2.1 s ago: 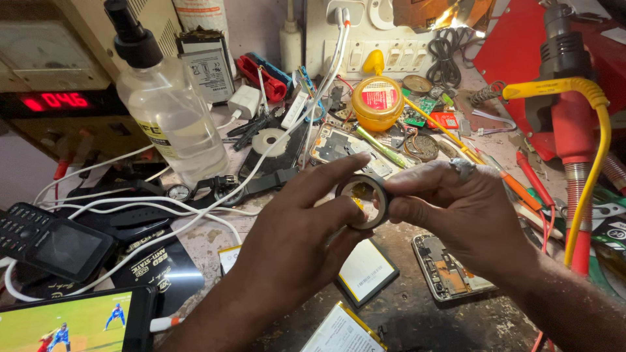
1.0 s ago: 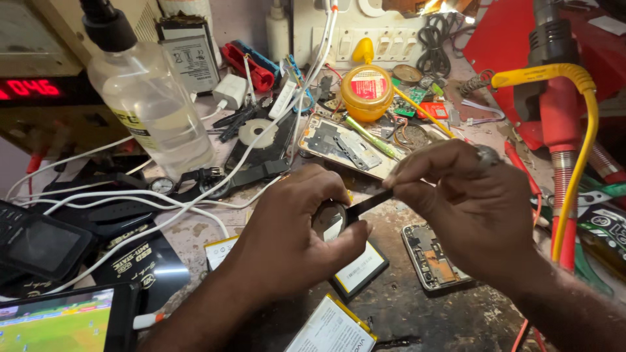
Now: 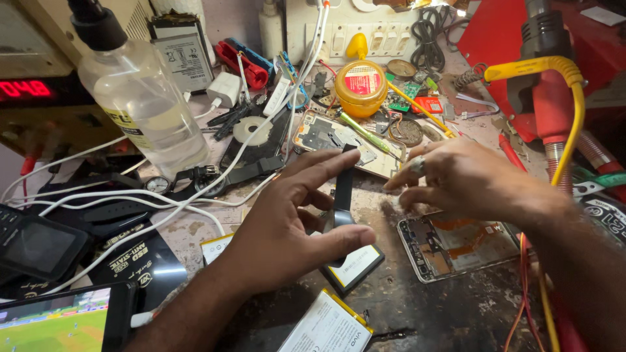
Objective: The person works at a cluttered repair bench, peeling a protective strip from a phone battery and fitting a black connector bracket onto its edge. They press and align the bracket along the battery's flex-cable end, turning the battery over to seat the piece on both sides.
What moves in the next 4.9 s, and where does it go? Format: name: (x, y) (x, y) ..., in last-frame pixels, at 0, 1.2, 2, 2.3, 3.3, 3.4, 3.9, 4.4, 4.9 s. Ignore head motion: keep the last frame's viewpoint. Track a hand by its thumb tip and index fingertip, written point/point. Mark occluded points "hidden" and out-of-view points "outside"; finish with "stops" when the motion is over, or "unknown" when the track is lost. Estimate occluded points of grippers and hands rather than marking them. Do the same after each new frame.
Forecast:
roll of black tape: (337, 234) (348, 230) (355, 229) (355, 231) (345, 231) (343, 231) (333, 215) (348, 222) (347, 228)
small razor blade: hidden hidden hidden hidden hidden hidden (358, 183) (355, 192) (375, 225)
left hand: (367, 241)/(356, 157) (386, 244)/(363, 157) (392, 242)/(370, 156) (391, 244)/(370, 160) (379, 247)/(367, 158) (378, 245)/(366, 158) (347, 212)/(356, 148) (383, 241)/(362, 135) (383, 245)/(373, 146)
right hand: (407, 201)/(392, 192) (429, 206)/(425, 199) (421, 205)/(405, 192) (441, 202)/(444, 203) (419, 214)/(399, 198) (414, 211)/(404, 191) (372, 192)/(377, 182) (371, 195)/(373, 187) (364, 205)/(365, 192)

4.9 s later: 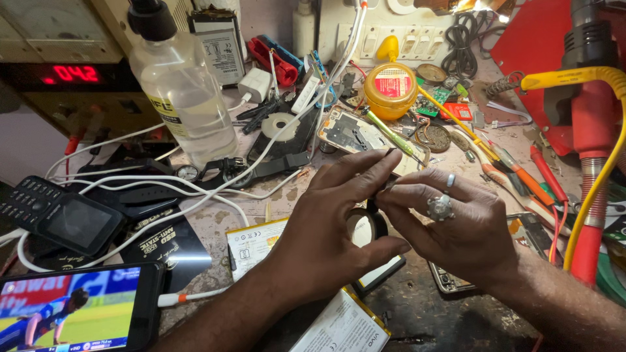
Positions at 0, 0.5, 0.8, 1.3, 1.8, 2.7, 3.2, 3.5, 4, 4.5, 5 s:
roll of black tape: (367, 230) (363, 224) (376, 226) (399, 231) (410, 238) (424, 239) (425, 248) (414, 247) (416, 248) stops
small razor blade: (394, 228) (412, 262) (422, 281) (456, 204) (435, 217) (456, 190) (452, 195) (443, 203) (427, 216) hidden hidden
left hand: (401, 250)/(399, 150) (400, 228)/(391, 150) (402, 224)/(458, 140) (433, 245)/(402, 120) (423, 213)/(406, 136) (430, 212)/(450, 173) (436, 226)/(457, 178) (425, 222)/(452, 176) (423, 241)/(454, 178) (432, 244)/(463, 178) (426, 232)/(465, 179)
right hand: (384, 208)/(387, 195) (428, 183)/(424, 176) (439, 279)/(436, 268) (469, 216)/(468, 197) (450, 212)/(449, 202) (469, 199)/(468, 189) (461, 207)/(467, 193) (448, 222)/(453, 209) (443, 225)/(447, 214) (444, 227)/(450, 217) (442, 227)/(454, 217)

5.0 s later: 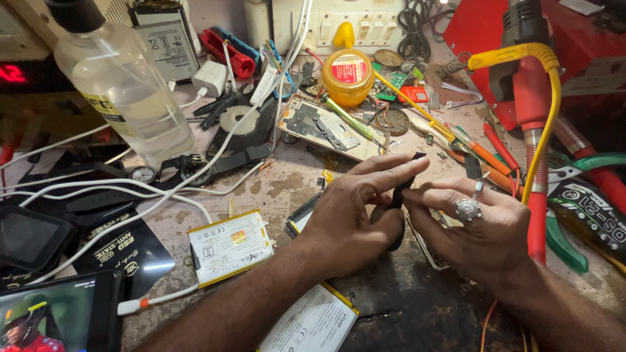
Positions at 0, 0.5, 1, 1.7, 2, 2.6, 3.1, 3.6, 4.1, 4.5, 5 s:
roll of black tape: (391, 230) (390, 226) (389, 225) (386, 223) (383, 204) hidden hidden (436, 180) stops
black-edged phone battery: (313, 221) (313, 221) (313, 221) (313, 221) (313, 221) (313, 221) (313, 221) (333, 232) (342, 226) (347, 205) (349, 203)
cut strip of black tape: hidden hidden hidden (404, 152) (378, 124) (350, 140) (356, 156) (350, 169) (372, 144) (403, 117) (405, 107)
left hand: (393, 213)/(425, 159) (390, 206)/(426, 163) (388, 208)/(431, 165) (377, 193)/(405, 124) (378, 188)/(374, 101) (309, 203)/(294, 73) (314, 193)/(324, 97) (336, 257)/(308, 216) (355, 242)/(317, 188) (343, 185)/(343, 180) (341, 179)/(348, 183)
right hand: (409, 207)/(418, 197) (407, 213)/(411, 205) (409, 213)/(412, 203) (423, 183)/(419, 167) (395, 227)/(404, 183) (385, 173)/(368, 160) (378, 152)/(368, 156) (348, 247)/(362, 173) (363, 227)/(372, 162) (379, 203)/(404, 137) (379, 198)/(406, 126)

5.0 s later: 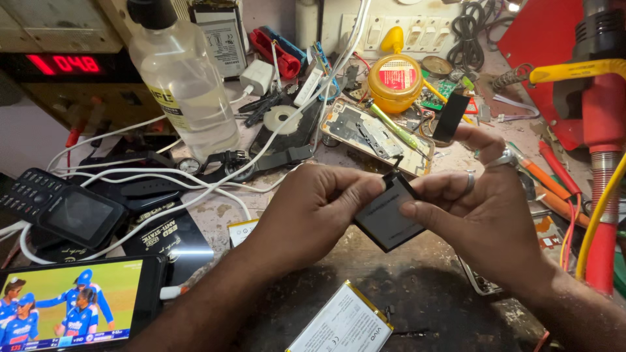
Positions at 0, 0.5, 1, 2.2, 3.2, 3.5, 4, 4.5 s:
black-edged phone battery: (390, 213) (392, 218) (376, 195) (383, 224) (374, 213) stops
cut strip of black tape: (451, 117) (454, 116) (469, 137) (399, 195) (396, 200) stops
left hand: (378, 187)/(384, 192) (377, 194)/(383, 194) (372, 195)/(375, 167) (397, 213)/(400, 198) (389, 193)/(386, 191) (390, 188)/(382, 191) (388, 187)/(382, 192) (383, 193)/(376, 199)
right hand: (414, 209)/(449, 137) (415, 216)/(448, 139) (473, 171)/(471, 154) (416, 207)/(414, 214) (414, 212)/(407, 210) (413, 210)/(415, 202) (410, 208)/(415, 202) (409, 203)/(397, 204)

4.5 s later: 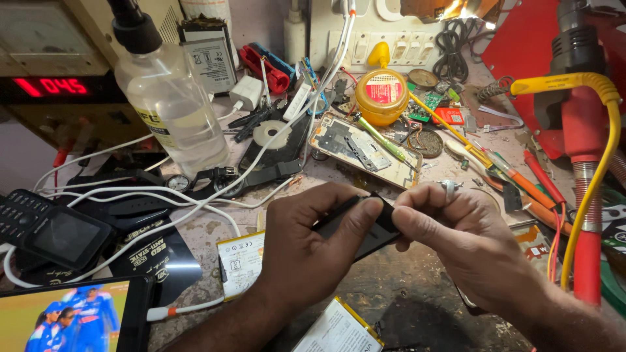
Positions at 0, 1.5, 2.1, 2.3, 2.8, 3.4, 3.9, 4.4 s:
black-edged phone battery: (360, 227) (370, 231) (372, 228) (379, 228) (390, 235) (391, 238) (392, 237) (390, 221)
cut strip of black tape: (384, 212) (392, 207) (399, 212) (397, 223) (402, 226) (409, 230) hidden hidden
left hand: (373, 205)/(367, 211) (380, 208)/(369, 219) (398, 236)/(397, 219) (387, 234)/(395, 210) (384, 235)/(405, 213) (381, 239)/(393, 228) (386, 244)/(398, 224) (391, 226)/(390, 209)
right hand: (400, 214)/(389, 215) (400, 231)/(414, 178) (411, 226)/(420, 207) (410, 231)/(416, 218) (403, 231)/(411, 220) (414, 233)/(423, 222) (410, 234)/(420, 218) (413, 230)/(412, 217)

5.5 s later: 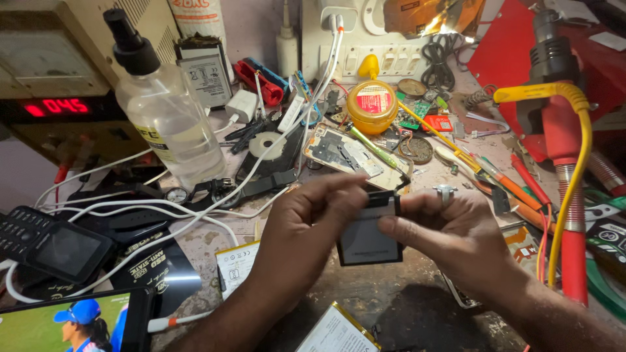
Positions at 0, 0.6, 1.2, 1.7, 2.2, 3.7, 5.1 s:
roll of black tape: hidden (468, 206) (468, 206) (468, 206) (468, 206) (468, 206) (382, 227)
black-edged phone battery: (370, 229) (374, 249) (376, 240) (407, 204) (402, 209) (366, 247) (377, 275)
left hand: (355, 198)/(369, 194) (370, 220)/(372, 217) (369, 218)/(373, 208) (350, 200)/(370, 176) (374, 220)/(369, 175) (348, 225)/(337, 192) (397, 261)/(391, 183)
right hand: (393, 228)/(387, 218) (385, 243)/(379, 228) (388, 241)/(382, 225) (408, 225)/(413, 229) (395, 230)/(404, 239) (369, 291)/(382, 248) (414, 223)/(413, 208)

